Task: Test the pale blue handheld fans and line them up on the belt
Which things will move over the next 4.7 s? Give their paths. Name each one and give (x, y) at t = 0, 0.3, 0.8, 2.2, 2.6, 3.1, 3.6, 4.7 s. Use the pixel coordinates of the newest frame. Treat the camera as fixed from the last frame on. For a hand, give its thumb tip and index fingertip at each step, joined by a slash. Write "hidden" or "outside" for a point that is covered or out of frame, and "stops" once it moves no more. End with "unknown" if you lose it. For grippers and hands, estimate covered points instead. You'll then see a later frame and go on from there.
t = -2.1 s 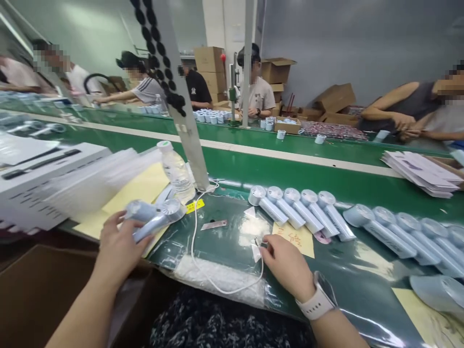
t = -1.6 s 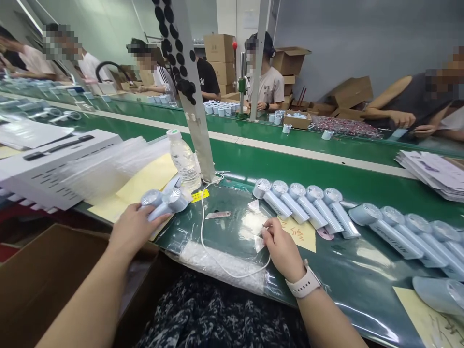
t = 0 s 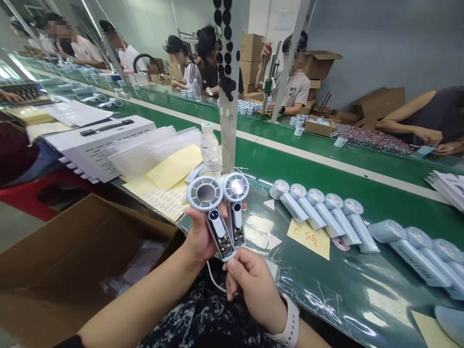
pale blue handheld fan: (211, 211) (201, 202) (212, 211) (252, 219) (248, 220) (242, 220) (241, 218) (248, 226)
pale blue handheld fan: (236, 203) (225, 197) (238, 202) (282, 228) (282, 230) (286, 233) (286, 232) (289, 244)
white charging cable: (213, 280) (221, 271) (230, 277) (226, 213) stops
left hand: (188, 209)/(227, 220) (180, 196)/(216, 210) (189, 210)/(229, 214) (258, 246)/(260, 228) (253, 237)/(259, 224) (248, 234)/(252, 226) (250, 229)/(251, 225) (252, 228)/(255, 237)
right hand: (226, 256)/(225, 275) (227, 263)/(230, 281) (245, 245)/(240, 265) (274, 244)/(271, 229) (278, 246)/(270, 236) (286, 239)/(273, 243) (288, 236)/(275, 243) (297, 235)/(279, 245)

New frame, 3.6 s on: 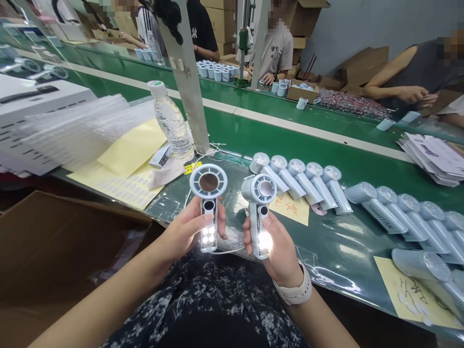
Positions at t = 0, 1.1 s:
pale blue handheld fan: (208, 201) (216, 209)
pale blue handheld fan: (261, 209) (263, 222)
left hand: (218, 212)/(221, 207) (218, 211)/(227, 218)
right hand: (262, 213)/(250, 221) (271, 212)/(253, 224)

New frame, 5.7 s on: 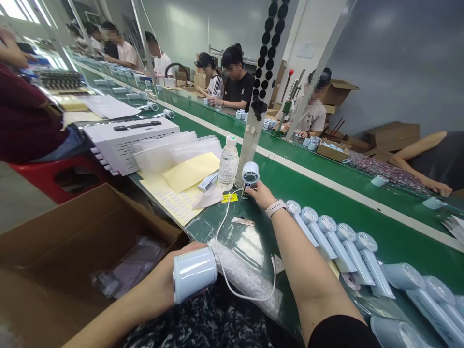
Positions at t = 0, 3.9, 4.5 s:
pale blue handheld fan: (194, 273) (137, 274) (156, 263)
white wiping cloth: (210, 197) (210, 197) (199, 199)
left hand: (213, 281)/(216, 268) (161, 275)/(157, 282) (179, 268)/(169, 247)
right hand: (244, 188)/(244, 181) (214, 172)/(224, 151) (205, 190)/(202, 196)

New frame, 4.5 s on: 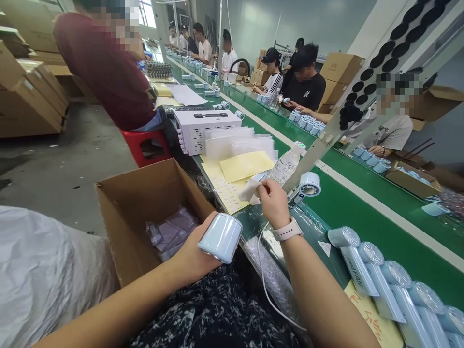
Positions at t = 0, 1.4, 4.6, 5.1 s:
pale blue handheld fan: (220, 239) (254, 234) outside outside
white wiping cloth: (251, 191) (279, 258) (298, 220) (298, 220)
left hand: (237, 252)/(230, 229) (257, 255)/(252, 230) unknown
right hand: (261, 186)/(256, 190) (283, 212)/(271, 195) outside unknown

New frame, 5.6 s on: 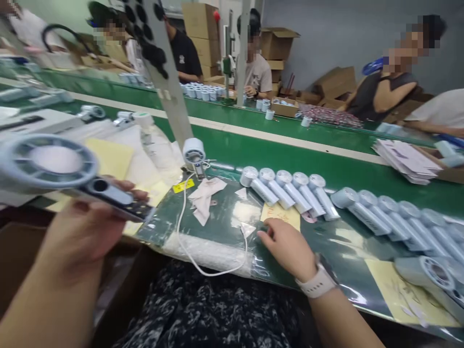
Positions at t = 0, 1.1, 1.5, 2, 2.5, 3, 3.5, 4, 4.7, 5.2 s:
pale blue handheld fan: (76, 179) (170, 201) (209, 234) (154, 235) (186, 247) (172, 249) (179, 242) (186, 248) (163, 250) hidden
white charging cable: (199, 271) (213, 279) (182, 223) stops
white wiping cloth: (205, 197) (205, 197) (205, 197) (202, 206) (183, 234) (204, 202) (209, 215) (201, 254) (203, 203) (203, 203)
left hand: (109, 193)/(117, 179) (193, 215)/(188, 200) (217, 258)/(226, 240) (166, 253)/(169, 236) (194, 263)/(201, 247) (177, 273)/(191, 244) (189, 265)/(193, 245) (194, 280)/(197, 246) (170, 282)/(182, 248) unknown
right hand: (264, 229)/(266, 229) (217, 253)/(222, 267) (232, 221)/(237, 196) (204, 200)/(202, 205) (187, 228)/(191, 241) (210, 212)/(213, 196) (205, 215)/(204, 223) (182, 250)/(188, 205) (201, 212)/(210, 183) unknown

